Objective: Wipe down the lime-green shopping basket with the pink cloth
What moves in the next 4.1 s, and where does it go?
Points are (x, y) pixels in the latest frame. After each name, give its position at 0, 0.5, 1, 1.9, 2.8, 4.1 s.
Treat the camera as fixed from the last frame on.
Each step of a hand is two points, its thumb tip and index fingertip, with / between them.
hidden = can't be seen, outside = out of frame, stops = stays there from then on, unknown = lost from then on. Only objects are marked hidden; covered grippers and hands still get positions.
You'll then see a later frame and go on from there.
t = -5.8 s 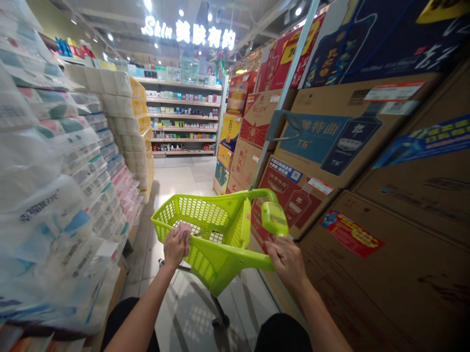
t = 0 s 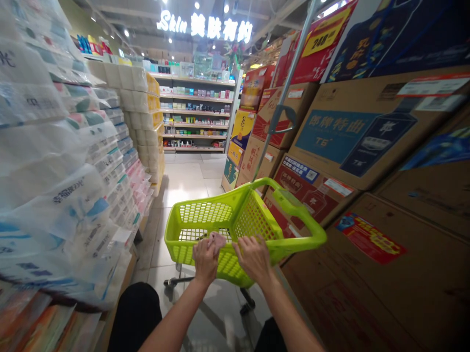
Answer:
pink cloth: (217, 242) (189, 250) (178, 253) (178, 246) (178, 254) (180, 237)
left hand: (216, 249)/(216, 239) (190, 256)/(189, 247) (179, 259)/(177, 252) (175, 243)/(177, 239) (175, 255)/(170, 247) (181, 240)/(183, 235)
right hand: (238, 244)/(242, 247) (229, 246)/(235, 246) (230, 248)/(235, 250) (219, 246)/(223, 252) (230, 249)/(234, 257) (236, 251)/(239, 259)

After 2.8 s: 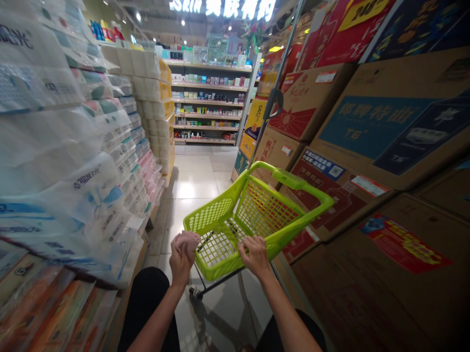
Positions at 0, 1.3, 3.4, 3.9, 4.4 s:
pink cloth: (187, 242) (189, 226) hidden hidden hidden
left hand: (185, 244)/(180, 235) (190, 230)/(193, 225) unknown

